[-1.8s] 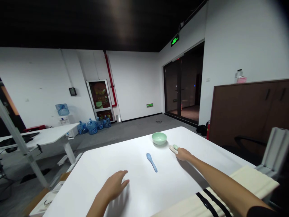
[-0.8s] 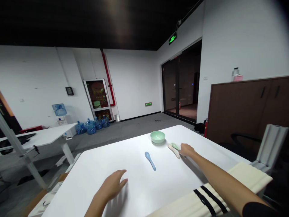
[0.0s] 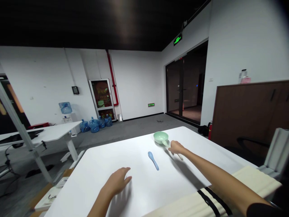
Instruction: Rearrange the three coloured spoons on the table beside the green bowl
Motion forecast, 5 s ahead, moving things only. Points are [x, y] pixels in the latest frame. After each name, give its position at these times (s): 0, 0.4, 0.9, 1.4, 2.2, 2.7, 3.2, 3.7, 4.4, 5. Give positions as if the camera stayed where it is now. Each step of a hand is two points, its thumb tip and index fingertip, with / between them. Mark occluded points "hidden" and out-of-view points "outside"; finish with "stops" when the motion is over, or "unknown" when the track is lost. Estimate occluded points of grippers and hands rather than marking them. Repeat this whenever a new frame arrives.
beige spoon: [180, 156] [180, 156] [180, 156] [180, 156] [180, 156] [180, 156] [180, 156] [180, 156] [180, 156] [178, 150]
green spoon: [168, 146] [165, 153] [165, 155] stops
right hand: [170, 151]/[172, 151] [169, 158]/[169, 157] [170, 159]/[170, 158] [166, 155]/[169, 154] [171, 146]/[172, 140] [173, 151]/[173, 143] [172, 151]/[173, 145] [172, 151]/[173, 147] [174, 145]/[178, 146] [180, 155]/[181, 154]

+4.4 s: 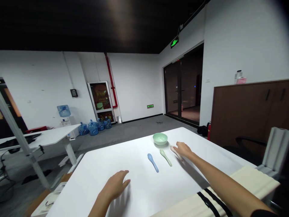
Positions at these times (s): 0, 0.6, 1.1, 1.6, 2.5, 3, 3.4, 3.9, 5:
beige spoon: [176, 153] [176, 152] [172, 145] [164, 137] [161, 141] stops
right hand: [173, 146]/[177, 147] [179, 157]/[181, 155] [175, 149]/[177, 151] [167, 141]/[169, 142] [160, 140]/[164, 141] [166, 140]/[169, 139] [170, 148]/[170, 143] [171, 150]/[171, 144] [171, 150]/[171, 146]

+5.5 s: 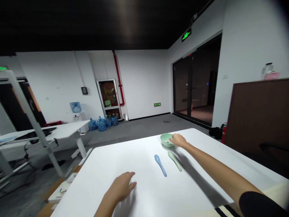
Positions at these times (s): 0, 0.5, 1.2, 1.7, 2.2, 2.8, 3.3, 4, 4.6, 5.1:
beige spoon: [169, 142] [168, 142] [166, 156] [164, 162] [165, 165] [165, 170] stops
blue spoon: [160, 165] [160, 165] [160, 165] [160, 165] [160, 165] [160, 165] [159, 163] [175, 151] [186, 155] [185, 155]
right hand: [170, 139]/[173, 140] [168, 142]/[171, 141] [168, 160]/[171, 164] [166, 165]/[168, 165] unknown

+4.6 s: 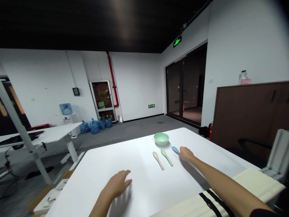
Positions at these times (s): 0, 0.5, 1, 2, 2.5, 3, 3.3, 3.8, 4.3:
beige spoon: [158, 160] [158, 160] [158, 160] [158, 160] [158, 160] [158, 160] [157, 160] [157, 145] [163, 137]
right hand: [181, 154]/[181, 153] [180, 156]/[181, 155] [178, 153]/[181, 154] [166, 154]/[167, 144] [167, 153]/[167, 146] unknown

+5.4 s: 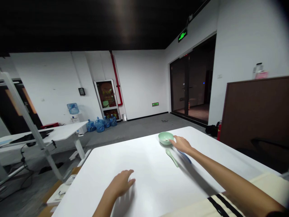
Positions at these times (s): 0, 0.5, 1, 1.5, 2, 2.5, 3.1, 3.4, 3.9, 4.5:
beige spoon: [168, 140] [168, 140] [168, 140] [168, 140] [166, 139] [164, 138] [161, 153] [161, 155] [164, 156] [166, 158]
right hand: [171, 140]/[173, 138] [171, 154]/[172, 146] [172, 154]/[173, 148] [169, 141]/[172, 140] unknown

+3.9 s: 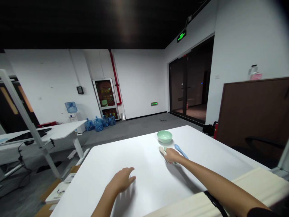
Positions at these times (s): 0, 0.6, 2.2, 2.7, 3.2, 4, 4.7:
green spoon: [165, 149] [165, 149] [169, 152] [162, 148] [153, 156] [155, 159] [155, 159]
right hand: [167, 159]/[168, 159] [169, 160]/[170, 161] [171, 157]/[171, 156] [164, 152]/[166, 153] [158, 161]/[157, 160] [154, 153]/[157, 154] [172, 152]/[171, 142]

